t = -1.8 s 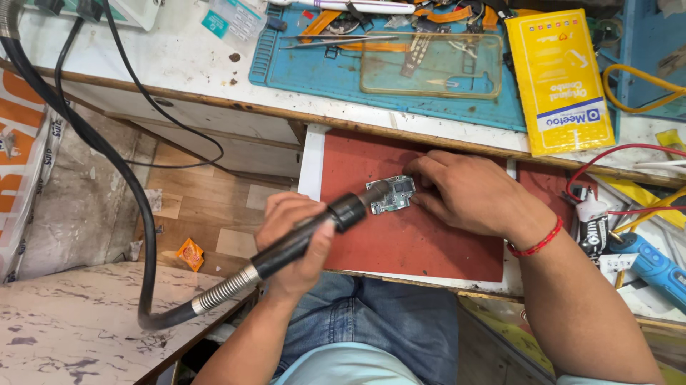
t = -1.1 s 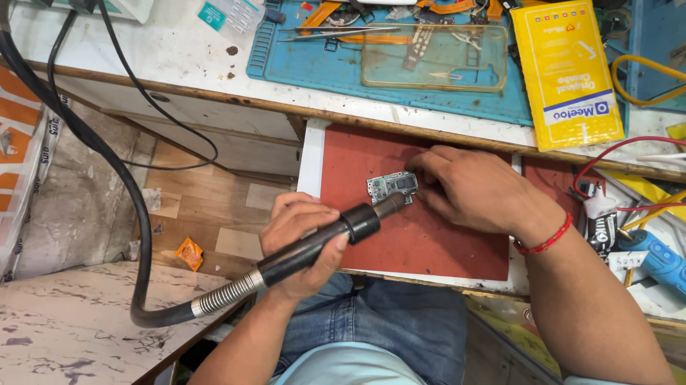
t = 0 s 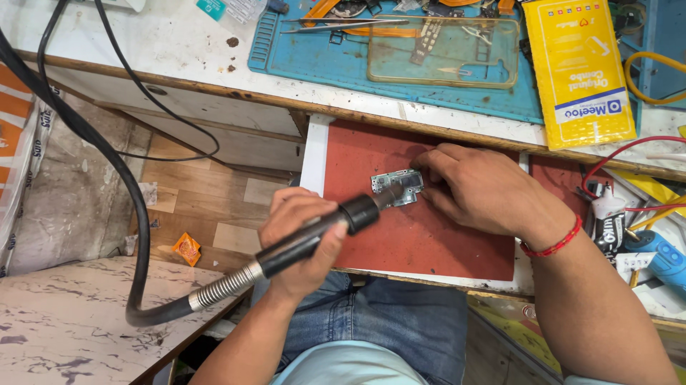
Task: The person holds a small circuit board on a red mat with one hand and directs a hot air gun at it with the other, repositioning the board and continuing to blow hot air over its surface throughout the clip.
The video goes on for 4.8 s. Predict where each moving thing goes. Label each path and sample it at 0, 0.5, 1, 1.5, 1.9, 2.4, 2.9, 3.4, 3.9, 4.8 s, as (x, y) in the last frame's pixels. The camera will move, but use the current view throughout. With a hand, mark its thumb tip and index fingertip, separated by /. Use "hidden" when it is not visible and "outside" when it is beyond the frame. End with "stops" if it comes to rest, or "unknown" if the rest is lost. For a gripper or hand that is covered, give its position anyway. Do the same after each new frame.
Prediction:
black hot air gun: (311, 236) (313, 240) (311, 243) (314, 240) (302, 231) (299, 228) (301, 228) (306, 236) (311, 243) (294, 224)
left hand: (343, 225)/(332, 209) (346, 232)/(337, 215) (343, 233)/(334, 216) (347, 233)/(338, 216) (334, 218)/(324, 204) (331, 214)/(320, 200) (332, 213)/(322, 199) (341, 222)/(330, 206) (345, 233)/(336, 214) (321, 208)/(311, 194)

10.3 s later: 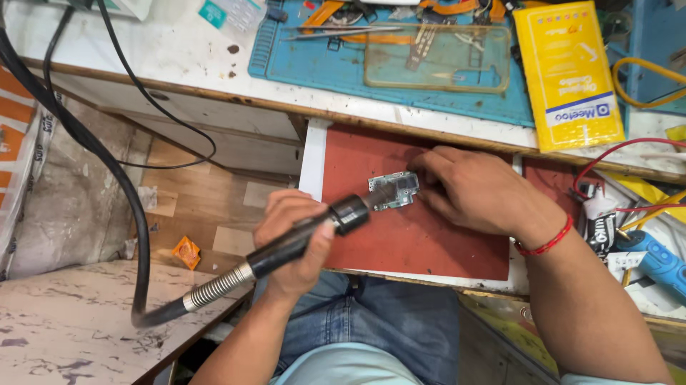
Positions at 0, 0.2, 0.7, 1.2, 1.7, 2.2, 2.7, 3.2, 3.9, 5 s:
black hot air gun: (301, 240) (300, 227) (301, 233) (299, 234) (304, 238) (305, 243) (299, 236) (301, 234) (314, 252) (311, 245)
left hand: (330, 225)/(321, 213) (327, 210)/(318, 198) (328, 217)/(319, 205) (326, 218)/(318, 208) (335, 223)/(324, 210) (332, 228)/(323, 214) (325, 217)/(318, 207) (329, 217)/(321, 207) (347, 241)/(337, 226) (344, 235)/(334, 220)

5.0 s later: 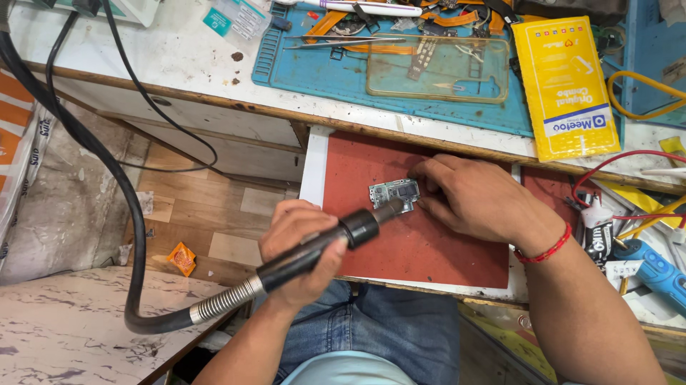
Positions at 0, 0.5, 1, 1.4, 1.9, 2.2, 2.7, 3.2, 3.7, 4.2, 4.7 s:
black hot air gun: (311, 251) (315, 258) (312, 257) (300, 247) (297, 257) (302, 261) (301, 257) (295, 253) (289, 248) (293, 251) (299, 247)
left hand: (343, 241)/(334, 226) (347, 246)/(336, 229) (342, 245)/(335, 232) (328, 232)/(319, 220) (326, 241)/(318, 228) (331, 246)/(324, 233) (332, 241)/(325, 229) (322, 234)/(318, 225) (315, 229)/(309, 218) (321, 233)/(316, 223) (329, 231)/(321, 219)

